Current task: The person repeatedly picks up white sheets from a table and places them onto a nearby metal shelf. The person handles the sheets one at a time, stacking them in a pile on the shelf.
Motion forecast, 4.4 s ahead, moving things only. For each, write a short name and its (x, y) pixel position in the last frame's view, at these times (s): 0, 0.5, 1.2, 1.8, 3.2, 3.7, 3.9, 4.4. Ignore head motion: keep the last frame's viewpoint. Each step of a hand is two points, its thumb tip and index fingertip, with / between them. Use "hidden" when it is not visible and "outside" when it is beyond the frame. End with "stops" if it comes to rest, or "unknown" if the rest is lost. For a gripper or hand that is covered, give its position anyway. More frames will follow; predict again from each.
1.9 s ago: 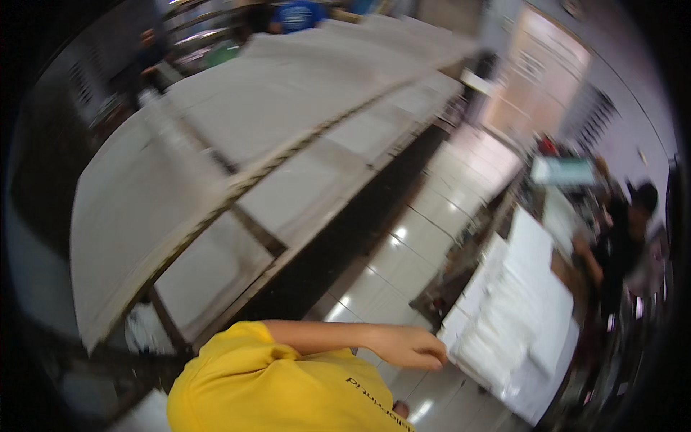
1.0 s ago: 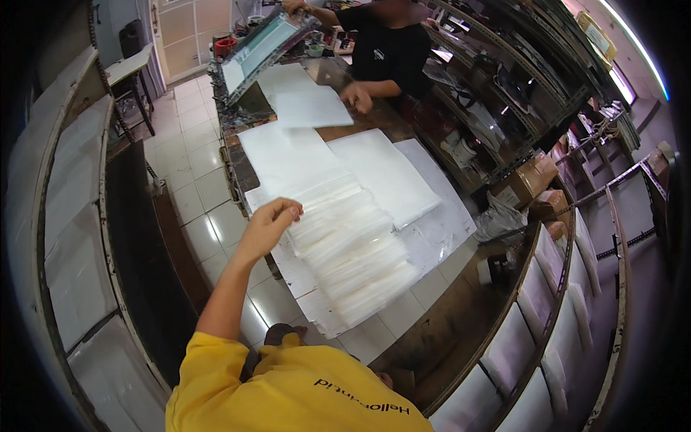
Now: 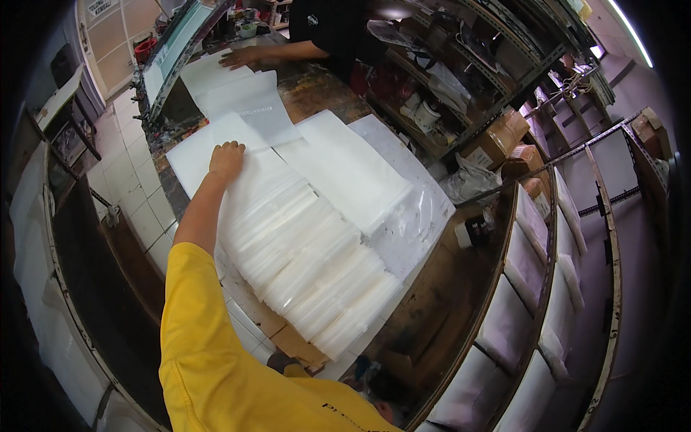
white translucent printed sheet: (248, 113) (327, 235) (407, 332) outside outside outside outside outside
white translucent printed sheet: hidden hidden hidden hidden hidden (269, 132) (266, 129) (345, 165)
left hand: (238, 155)/(239, 151) (335, 287)/(335, 282) (386, 378)/(392, 372) (431, 381)/(430, 375) (416, 362)/(419, 357) (300, 208)/(298, 197) (266, 180)/(271, 167) (318, 206)/(328, 200)
right hand: (376, 403)/(377, 403) (399, 361)/(398, 356) (408, 354)/(407, 349) outside outside (456, 369)/(454, 367) (436, 357)/(434, 355) (409, 333)/(413, 319)

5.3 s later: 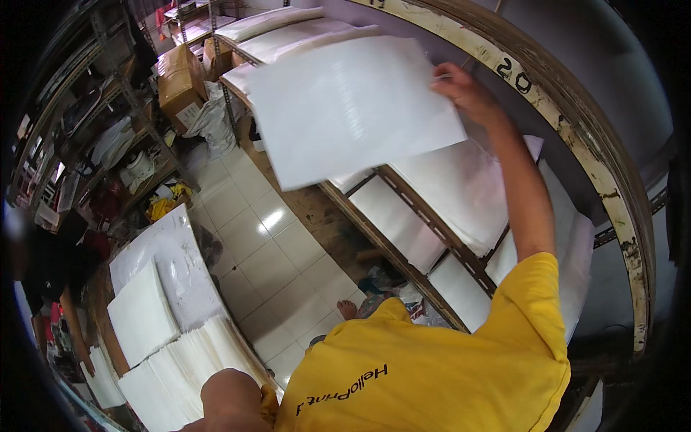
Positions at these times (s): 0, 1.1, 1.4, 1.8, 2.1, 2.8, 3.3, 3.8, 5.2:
white translucent printed sheet: (356, 108) (453, 173) (460, 172) (422, 146) stops
white translucent printed sheet: hidden hidden hidden hidden hidden hidden (80, 379) (80, 379) (122, 339)
right hand: (431, 86)/(432, 76) (542, 160)/(544, 161) (538, 148)/(541, 146) (446, 76)/(445, 71) (323, 110)/(318, 107) (100, 378)/(102, 371) (119, 207)/(120, 221) (300, 250)/(302, 252) (266, 266)/(267, 267)

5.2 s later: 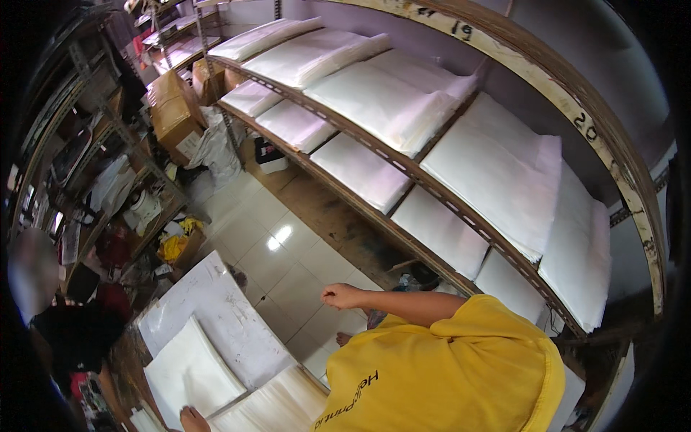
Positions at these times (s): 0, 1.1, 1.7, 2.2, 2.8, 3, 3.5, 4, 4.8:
white translucent printed sheet: (173, 397) (361, 174) (491, 186) (492, 184) (477, 156) stops
white translucent printed sheet: hidden hidden hidden hidden outside outside outside (165, 427) (171, 398)
left hand: (198, 411)/(192, 407) (293, 331)/(285, 323) (304, 324)/(298, 316) (307, 329)/(299, 319) (245, 376)/(237, 372) (232, 410)/(224, 409) (232, 418)/(224, 418) (197, 407)/(187, 407) (190, 393)/(191, 393)
right hand: (322, 300)/(321, 300) (404, 107)/(402, 101) (556, 194)/(558, 189) (560, 205)/(562, 198) (422, 186)/(414, 176) (351, 248)/(349, 246) (382, 279)/(384, 277) (355, 260)/(356, 259) (316, 250)/(318, 249)

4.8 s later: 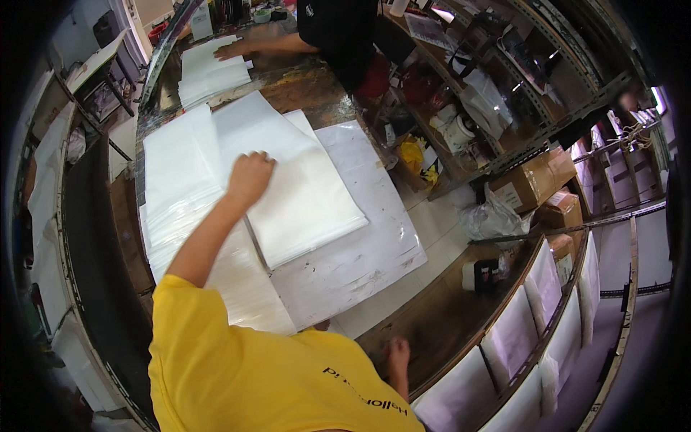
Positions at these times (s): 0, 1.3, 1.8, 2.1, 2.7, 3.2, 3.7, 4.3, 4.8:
white translucent printed sheet: (261, 135) (472, 306) (559, 413) (485, 421) (479, 416) (516, 416) stops
white translucent printed sheet: hidden hidden hidden hidden hidden (229, 79) (229, 79) (250, 115) (427, 247)
left hand: (266, 168)/(266, 168) (394, 310)/(400, 303) (410, 323)/(414, 315) (429, 326)/(434, 319) (433, 336)/(437, 328) (409, 301)/(408, 289) (279, 210)/(271, 194) (248, 160)/(248, 161) (380, 270)/(379, 268)
right hand: (393, 340)/(392, 340) (508, 304)/(514, 301) outside outside outside (546, 426)/(550, 424) (515, 287)/(516, 279) (435, 310)/(435, 303) (382, 276)/(388, 256)

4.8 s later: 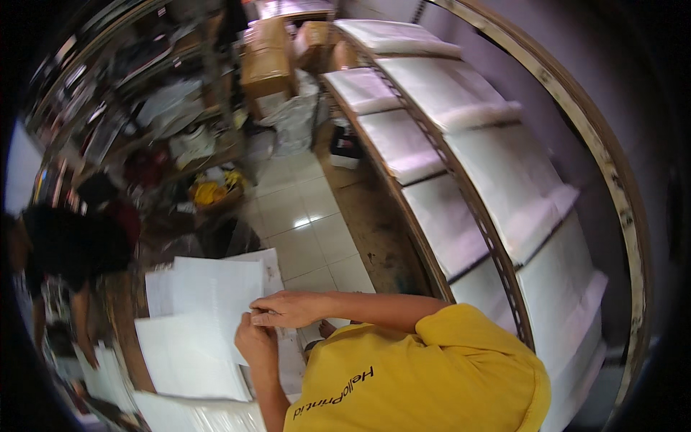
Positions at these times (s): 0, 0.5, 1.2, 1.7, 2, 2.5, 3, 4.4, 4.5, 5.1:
white translucent printed sheet: (218, 302) (384, 198) (512, 186) (512, 184) (510, 185) (509, 185) hidden hidden hidden hidden
white translucent printed sheet: hidden hidden hidden hidden hidden hidden (131, 393) (131, 393) (131, 393) (124, 381)
left hand: (263, 315)/(261, 315) (287, 306)/(282, 297) (313, 291)/(310, 282) (317, 296)/(314, 286) (313, 300)/(310, 290) (312, 304)/(310, 295) (259, 330)/(249, 326) (214, 370)/(207, 374) (209, 371)/(202, 375) (163, 380)/(162, 379)
right hand: (263, 322)/(249, 306) (420, 144)/(416, 137) (553, 220)/(554, 217) (557, 219)/(559, 214) (549, 224)/(549, 220) (548, 229)/(549, 231) (477, 167)/(475, 168) (361, 229)/(361, 232) stops

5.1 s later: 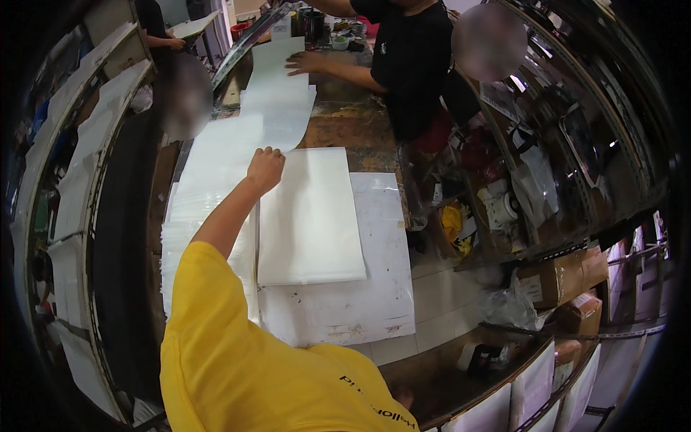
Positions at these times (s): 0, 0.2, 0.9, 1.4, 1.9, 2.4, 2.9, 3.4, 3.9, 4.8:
white translucent printed sheet: (276, 119) (295, 144) (436, 322) outside outside outside outside outside stops
white translucent printed sheet: hidden hidden hidden hidden hidden hidden hidden (309, 91) (309, 91) (260, 107)
left hand: (277, 167)/(277, 164) (319, 173)/(324, 170) (476, 288)/(486, 273) (424, 319)/(426, 313) (444, 355)/(451, 351) (438, 369)/(443, 365) (444, 369)/(450, 365) (434, 333)/(438, 323) (304, 220)/(298, 201) (262, 147)/(263, 140)
right hand: (403, 385)/(403, 384) (428, 341)/(428, 338) (462, 330)/(466, 325) outside unknown

